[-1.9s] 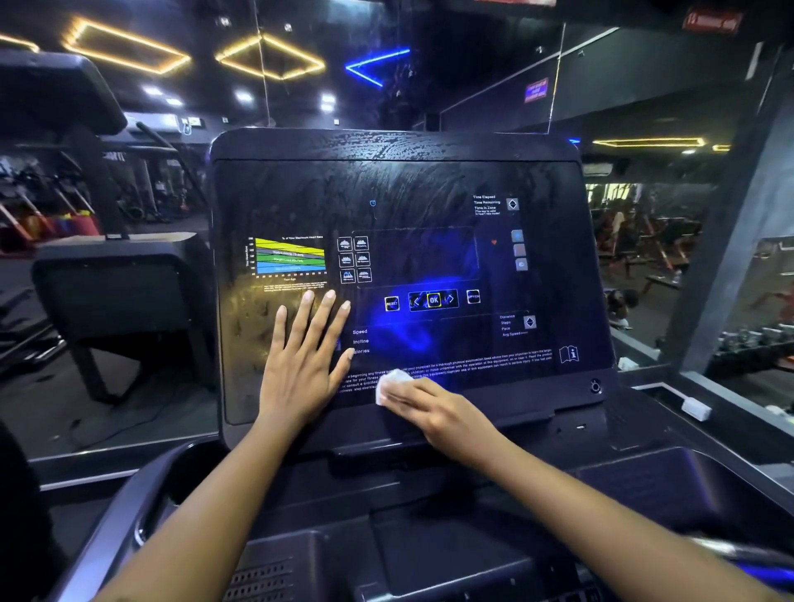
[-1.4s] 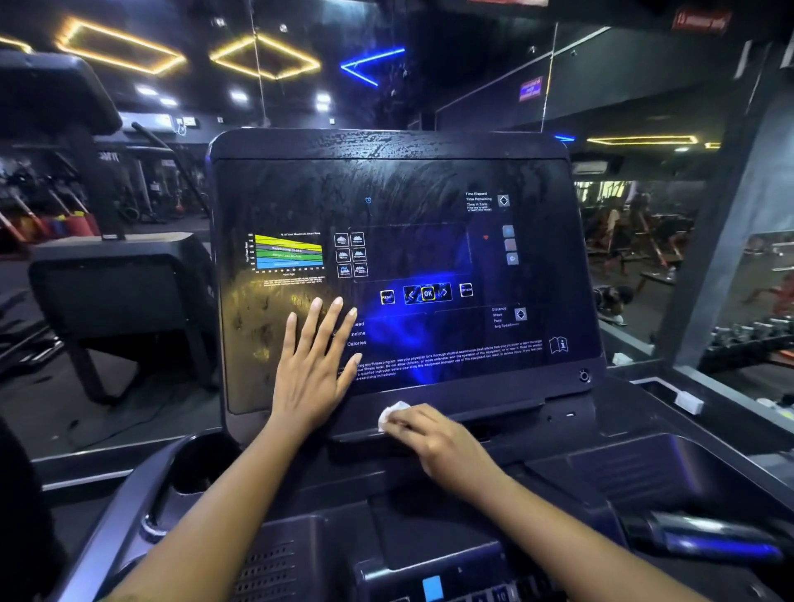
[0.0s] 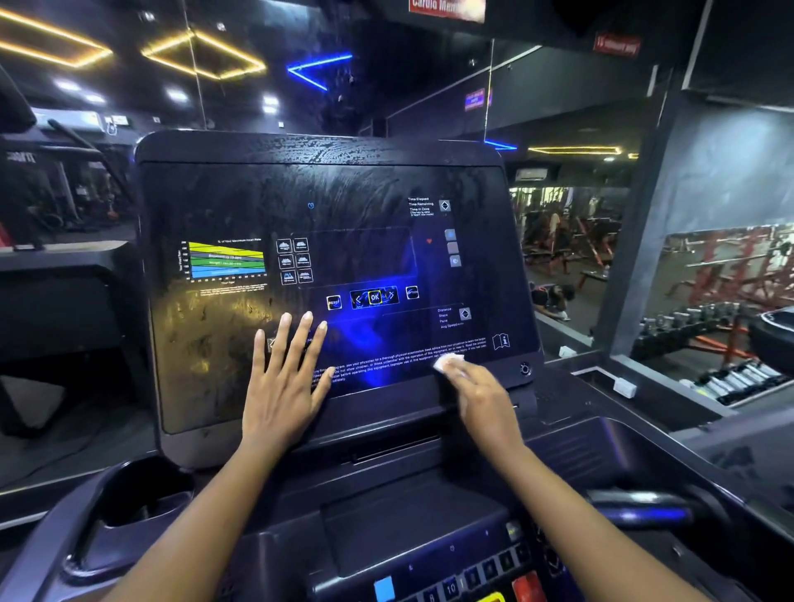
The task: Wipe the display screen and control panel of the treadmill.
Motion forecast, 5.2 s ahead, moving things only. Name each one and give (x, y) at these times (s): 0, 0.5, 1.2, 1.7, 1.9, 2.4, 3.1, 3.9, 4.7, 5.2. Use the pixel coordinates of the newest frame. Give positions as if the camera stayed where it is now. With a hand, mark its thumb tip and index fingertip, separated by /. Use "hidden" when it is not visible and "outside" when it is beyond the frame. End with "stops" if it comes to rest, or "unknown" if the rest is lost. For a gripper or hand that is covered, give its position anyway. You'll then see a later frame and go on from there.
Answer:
small white cleaning wipe: (448, 364) (479, 371) (411, 158) (444, 146) (484, 151) (454, 218) (436, 209) (425, 146) (488, 179) (503, 219)
left hand: (327, 367)/(315, 321) (367, 343)/(353, 303) (389, 260)/(360, 235) stops
right hand: (460, 388)/(439, 367) (495, 397)/(473, 373) (432, 179)/(407, 168) (459, 172)/(439, 156) (496, 175)/(479, 155) (473, 233)/(450, 220) (454, 216)/(434, 205) (435, 162)/(416, 154) (507, 199)/(487, 186) (520, 236)/(503, 220)

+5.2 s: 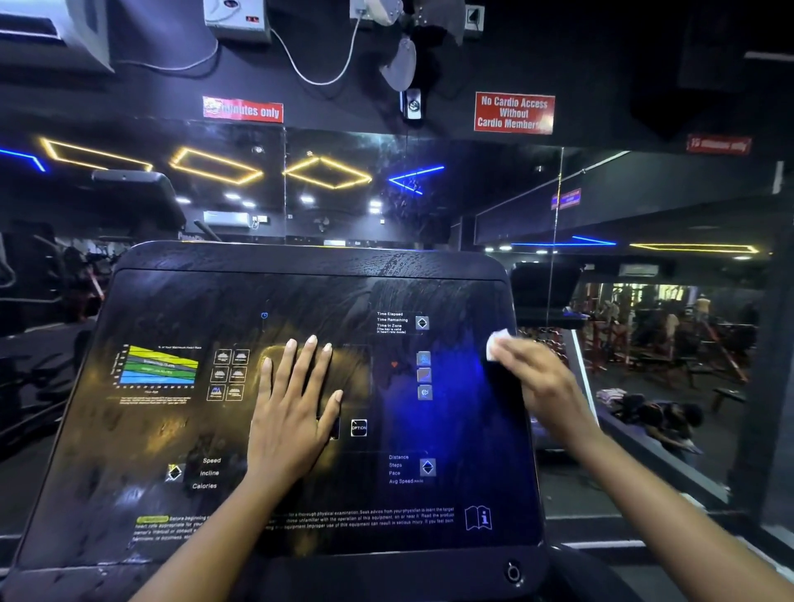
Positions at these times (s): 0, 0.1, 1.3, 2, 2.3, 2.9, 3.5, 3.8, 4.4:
small white cleaning wipe: (498, 344) (491, 297) (461, 343) (437, 310) (428, 429) (355, 308) (401, 254) (340, 288) (392, 388)
right hand: (521, 368)/(498, 347) (515, 319)/(491, 295) (483, 371)/(459, 349) (453, 328)/(433, 314) (451, 429)/(423, 419) (359, 333)/(346, 320) (404, 286)/(389, 263) (352, 316)/(336, 296) (417, 403)/(394, 393)

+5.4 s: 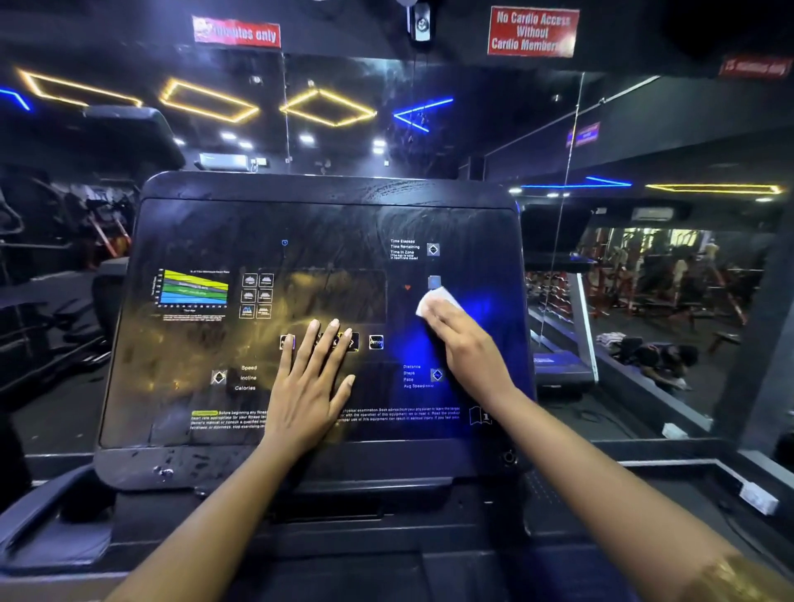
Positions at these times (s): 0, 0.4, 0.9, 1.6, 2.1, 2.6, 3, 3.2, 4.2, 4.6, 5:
small white cleaning wipe: (434, 302) (397, 381) (395, 423) (434, 439) (491, 407) (506, 358) (517, 460) (498, 471) (471, 453) (485, 433) (373, 451)
left hand: (348, 372)/(342, 329) (348, 373)/(341, 329) (348, 374)/(341, 331) (380, 409)/(378, 363) (379, 409)/(378, 361) (379, 410)/(377, 362) (380, 410)/(378, 361) (379, 410)/(378, 362) (380, 412)/(378, 366) (329, 424)/(335, 381) (297, 428)/(315, 387)
right hand: (451, 332)/(430, 313) (428, 389)/(399, 382) (422, 435)/(391, 426) (463, 462)/(432, 441) (520, 434)/(490, 411) (534, 383)/(509, 359) (542, 495)/(514, 461) (522, 496)/(499, 470) (491, 487)/(470, 449) (496, 462)/(480, 428) (378, 492)/(364, 454)

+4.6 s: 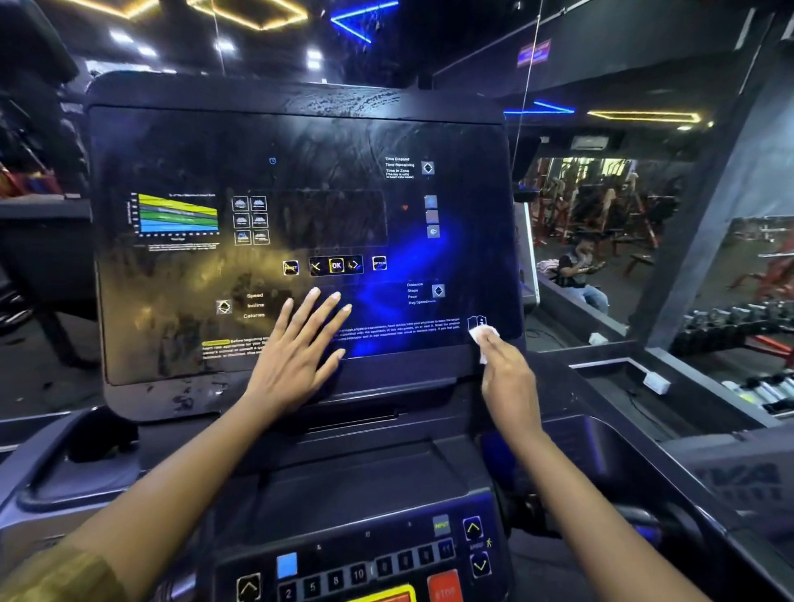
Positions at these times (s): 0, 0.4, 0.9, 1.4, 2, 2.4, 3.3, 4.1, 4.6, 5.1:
small white cleaning wipe: (483, 338) (384, 363) (414, 359) (436, 360) (286, 396) (372, 356) (251, 329) (251, 259) (261, 178) (201, 186)
left hand: (344, 341)/(342, 304) (313, 348)/(322, 310) (316, 352)/(323, 309) (253, 374)/(265, 331) (242, 381)/(256, 339) (243, 380)/(257, 339) (176, 353)/(164, 305) (175, 353)/(166, 306) (175, 354)/(164, 305) (117, 316)/(82, 273)
right hand: (493, 361)/(478, 334) (393, 396)/(377, 366) (415, 383)/(404, 359) (445, 379)/(430, 357) (303, 406)/(285, 384) (370, 394)/(362, 362) (285, 356)/(248, 336) (286, 295)/(247, 266) (280, 204)/(260, 181) (228, 209)/(203, 188)

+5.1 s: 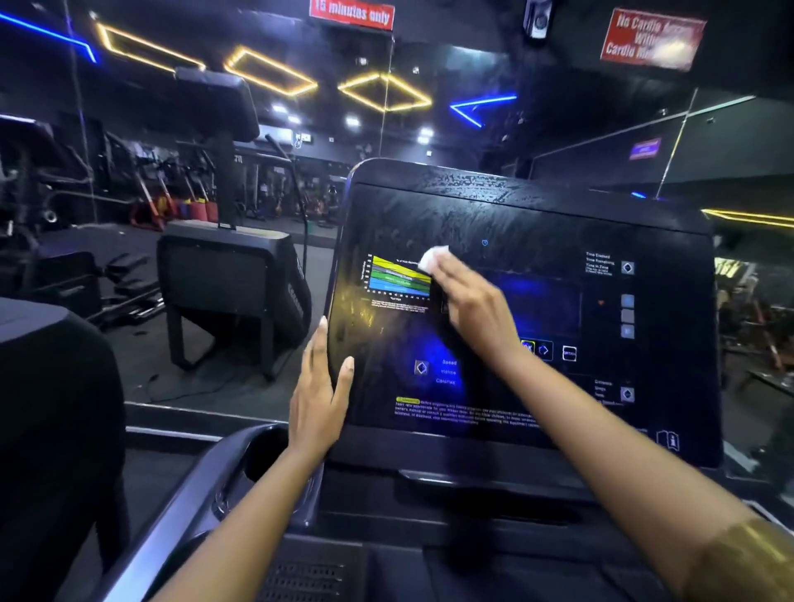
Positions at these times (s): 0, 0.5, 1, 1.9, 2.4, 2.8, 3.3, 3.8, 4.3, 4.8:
small white cleaning wipe: (433, 259) (372, 308) (360, 262) (441, 312) (434, 320) (441, 247) (379, 342) (363, 380) (367, 356) (342, 404)
left hand: (348, 361)/(320, 316) (350, 364)/(325, 319) (347, 364)/(323, 320) (350, 365)/(322, 321) (350, 367)/(325, 321) (351, 366)/(324, 321) (346, 366)/(321, 321) (339, 367)/(319, 322) (343, 364)/(319, 323) (330, 383)/(319, 343)
right hand: (453, 283)/(430, 260) (393, 330)/(361, 316) (379, 293)/(351, 277) (466, 337)/(442, 316) (454, 352)/(430, 326) (458, 279)/(439, 251) (401, 359)/(375, 349) (368, 410)/(345, 398) (392, 382)/(364, 362) (349, 438)/(330, 424)

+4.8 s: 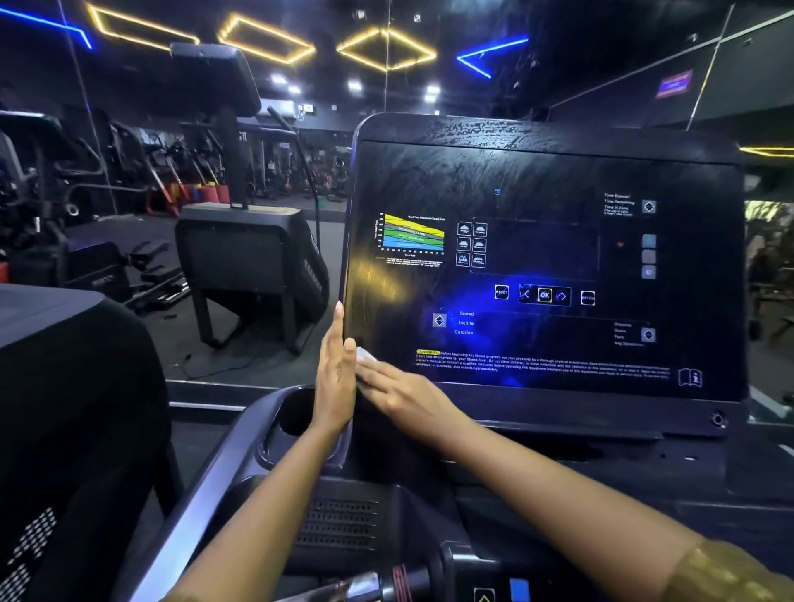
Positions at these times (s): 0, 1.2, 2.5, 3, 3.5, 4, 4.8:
small white cleaning wipe: (365, 359) (478, 351) (573, 594) (548, 596) (513, 585) outside outside
left hand: (352, 337)/(339, 302) (356, 341)/(335, 305) outside/(462, 531) outside/(458, 534) outside/(456, 535) outside/(456, 536) outside/(453, 535)
right hand: (374, 389)/(355, 378) (506, 381)/(473, 359) outside/(580, 589) outside/(554, 598) outside/(503, 584) outside outside

